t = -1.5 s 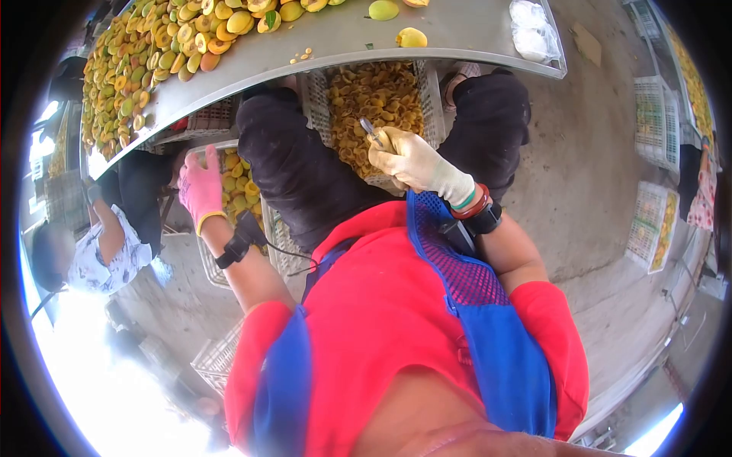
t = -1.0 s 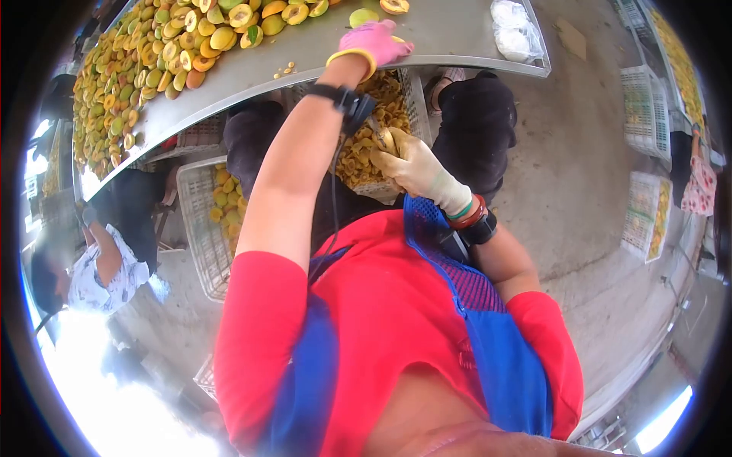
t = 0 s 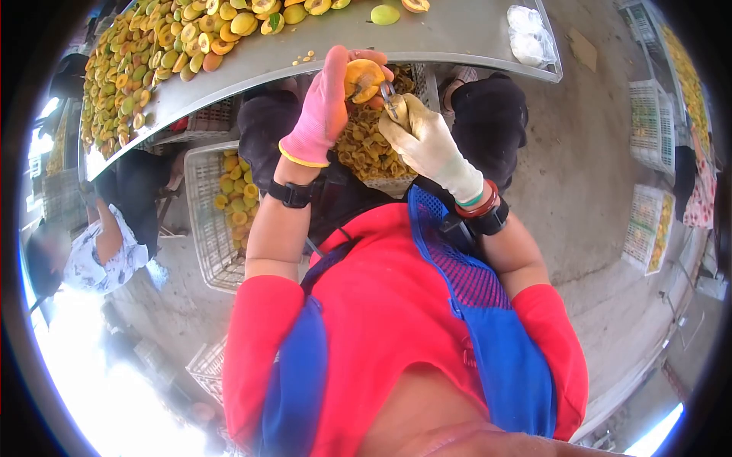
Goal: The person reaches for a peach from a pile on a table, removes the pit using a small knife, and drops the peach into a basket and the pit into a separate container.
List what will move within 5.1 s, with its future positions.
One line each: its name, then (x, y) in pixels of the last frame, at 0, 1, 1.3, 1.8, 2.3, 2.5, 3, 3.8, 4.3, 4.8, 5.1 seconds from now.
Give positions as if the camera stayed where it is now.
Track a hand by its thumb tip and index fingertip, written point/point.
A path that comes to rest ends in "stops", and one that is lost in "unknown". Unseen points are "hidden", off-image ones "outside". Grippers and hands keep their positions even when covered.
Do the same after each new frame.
small pitting knife: (391, 103) (381, 104) (386, 93) (381, 109) (375, 119) (381, 115) (383, 98) (373, 104) (365, 131) (380, 97) (376, 92)
yellow-orange peach half: (364, 80) (375, 81) (370, 76) (374, 83) (363, 73) (334, 68) (349, 78) (345, 79) (343, 76) (334, 81) (353, 86)
left hand: (333, 46)/(381, 61) (350, 56)/(389, 71) (323, 52)/(384, 56) (340, 59)/(391, 71) (322, 46)/(380, 58) (290, 46)/(349, 46) (299, 51)/(369, 55) (295, 52)/(368, 60) (303, 47)/(367, 61) (297, 59)/(350, 58) (328, 66)/(377, 66)
right hand: (384, 126)/(391, 121) (373, 127)/(379, 122) (372, 121)/(378, 111) (369, 133)/(372, 133) (366, 143)/(374, 148) (373, 139)/(377, 146) (372, 123)/(381, 117) (365, 126)/(372, 114) (362, 154)/(364, 149) (370, 122)/(370, 122) (364, 117)/(365, 122)

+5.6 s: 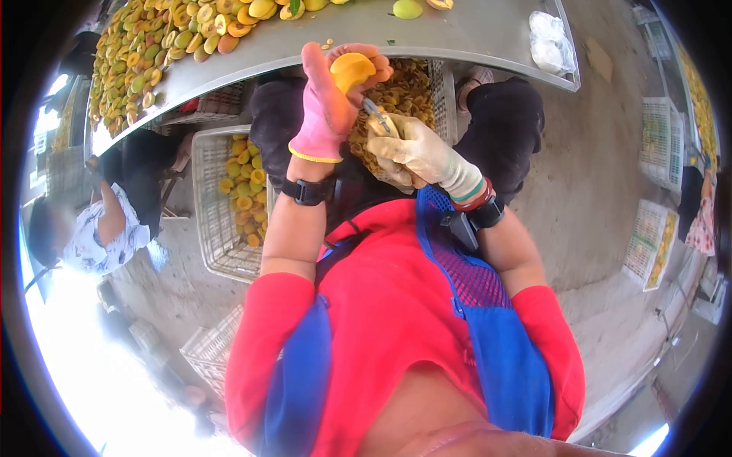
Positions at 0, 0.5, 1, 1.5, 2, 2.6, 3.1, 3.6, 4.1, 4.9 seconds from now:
small pitting knife: (379, 118) (409, 97) (443, 12) (442, 21) (444, 23) (444, 19) (443, 20) (445, 17) (432, 55) (392, 124)
large red-blushed peach half: hidden hidden outside outside outside outside outside outside (307, 21) (366, 123)
left hand: (305, 47)/(371, 56) (191, 162)/(182, 168) outside outside outside outside outside outside (312, 37)/outside (332, 107)/(368, 77)
right hand: (372, 147)/(372, 145) (404, 116)/(409, 115) (438, 17)/(446, 9) (441, 25)/(451, 27) (441, 25)/(450, 25) (443, 27)/(452, 25) (442, 24)/(453, 24) (443, 18)/(454, 24) (412, 71)/(416, 77) (372, 164)/(375, 154)

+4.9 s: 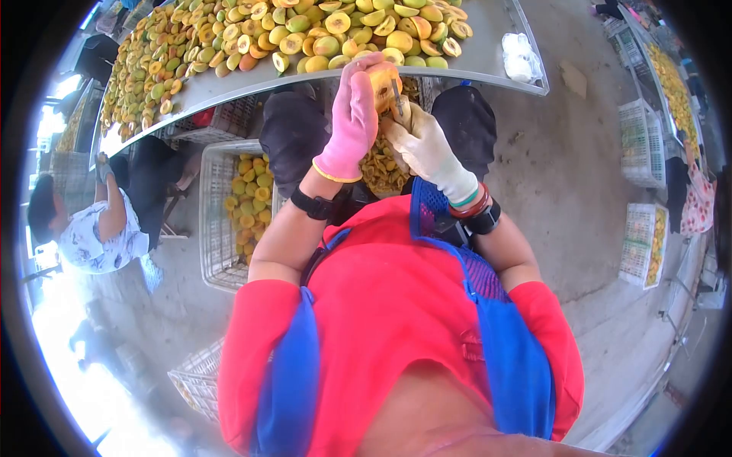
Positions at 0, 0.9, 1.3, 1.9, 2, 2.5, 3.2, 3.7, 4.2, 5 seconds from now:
small pitting knife: (398, 101) (392, 122) (380, 119) (392, 123) (387, 124) (400, 126) (397, 104) (406, 102) (404, 105) (401, 111)
large red-blushed peach half: (383, 86) (390, 100) (344, 83) hidden hidden hidden hidden hidden hidden hidden
yellow peach half: (340, 62) (340, 62) (340, 62) (340, 62) (340, 62) (341, 55) (377, 71) (388, 73) (397, 75) (423, 82)
left hand: (360, 75)/(382, 63) (362, 79)/(403, 88) (303, 63)/(353, 64) (209, 157)/(206, 160) (248, 108)/(238, 101) (346, 52)/(336, 52) (367, 61)/(375, 62) (382, 75)/(386, 65) (388, 85)/(381, 64) (396, 71)/(405, 65)
right hand: (383, 130)/(384, 125) (382, 141)/(392, 148) (373, 140)/(382, 145) (385, 139)/(392, 143) (382, 142)/(386, 145) (395, 143)/(398, 147) (389, 121)/(393, 117) (394, 115)/(396, 117) (402, 123)/(400, 126) (393, 121)/(396, 115)

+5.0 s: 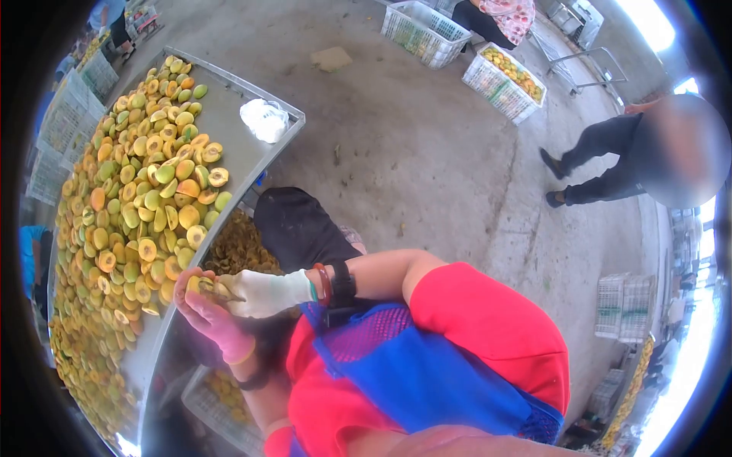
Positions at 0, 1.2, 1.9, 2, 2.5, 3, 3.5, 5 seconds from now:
yellow peach half: (200, 287) (182, 306) (183, 318) (185, 319) (189, 310) (192, 314) (196, 308) hidden
left hand: (186, 294)/(187, 275) (172, 310)/(182, 279) (176, 323)/(186, 281) (174, 322)/(187, 281) (194, 310)/(192, 280) (182, 314)/(196, 280) (186, 305)/(204, 279) (157, 415)/(154, 412)
right hand: (226, 307)/(225, 298) (233, 313)/(225, 310) (228, 313)/(229, 305) (228, 316)/(230, 309) (230, 312)/(236, 311) (228, 315)/(231, 315) (231, 318)/(238, 318) (236, 305)/(238, 301)

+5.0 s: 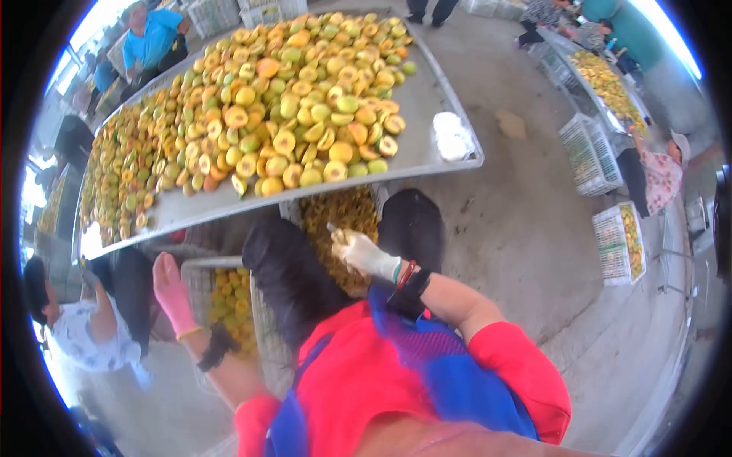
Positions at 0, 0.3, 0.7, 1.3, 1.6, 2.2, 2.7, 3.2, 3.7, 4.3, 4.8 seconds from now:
small pitting knife: (337, 234) (361, 199) (595, 93) hidden hidden hidden hidden (399, 214) (392, 235) (381, 237) (349, 229)
orange peach half: (293, 175) (293, 175) (293, 175) (293, 175) (293, 175) (293, 175) (293, 175) (293, 175) (276, 166) (289, 177) (313, 212)
left hand: (169, 259)/(166, 253) (72, 249)/(67, 203) unknown
right hand: (333, 249)/(335, 248) (351, 211)/(359, 208) (569, 104)/(536, 85) (706, 201)/(697, 181) unknown

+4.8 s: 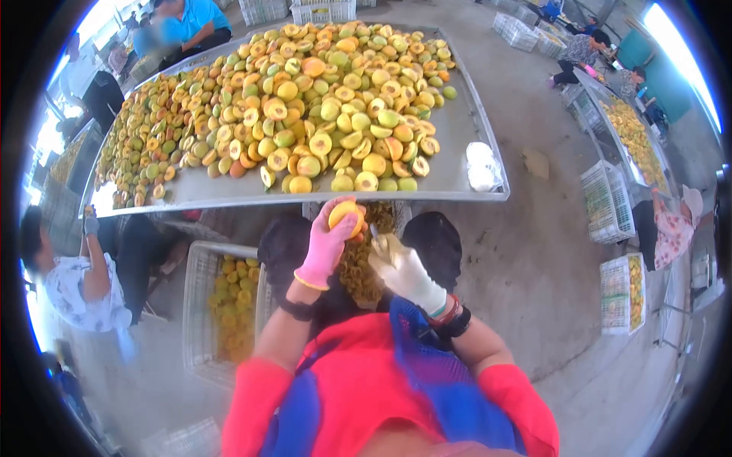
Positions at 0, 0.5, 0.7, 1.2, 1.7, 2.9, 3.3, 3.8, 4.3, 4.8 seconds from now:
small pitting knife: (379, 241) (374, 241) (373, 239) (378, 234) (371, 246) (356, 268) (371, 260) (377, 258) (380, 252) (377, 240)
orange peach half: (347, 218) (359, 225) (364, 226) (366, 220) (369, 228) hidden hidden hidden hidden hidden
yellow-green peach half: (342, 184) (342, 184) (342, 184) (342, 184) (342, 184) (342, 184) (342, 184) (345, 175) (333, 180) (352, 209)
left hand: (351, 213)/(352, 199) (340, 213)/(362, 203) (346, 220)/(365, 204) (351, 225)/(365, 197) (356, 219)/(372, 210) (233, 236)/(225, 232) (306, 200)/(294, 183) (354, 183)/(339, 171) (317, 168)/(335, 171) (332, 187)/(363, 191)
right hand: (374, 255)/(379, 250) (369, 263)/(365, 259) (368, 256)/(370, 252) (367, 253)/(369, 245) (363, 262)/(364, 258) (360, 281)/(363, 273) (368, 269)/(372, 262) (375, 268)/(383, 265) (378, 264)/(384, 260) (373, 253)/(379, 246)

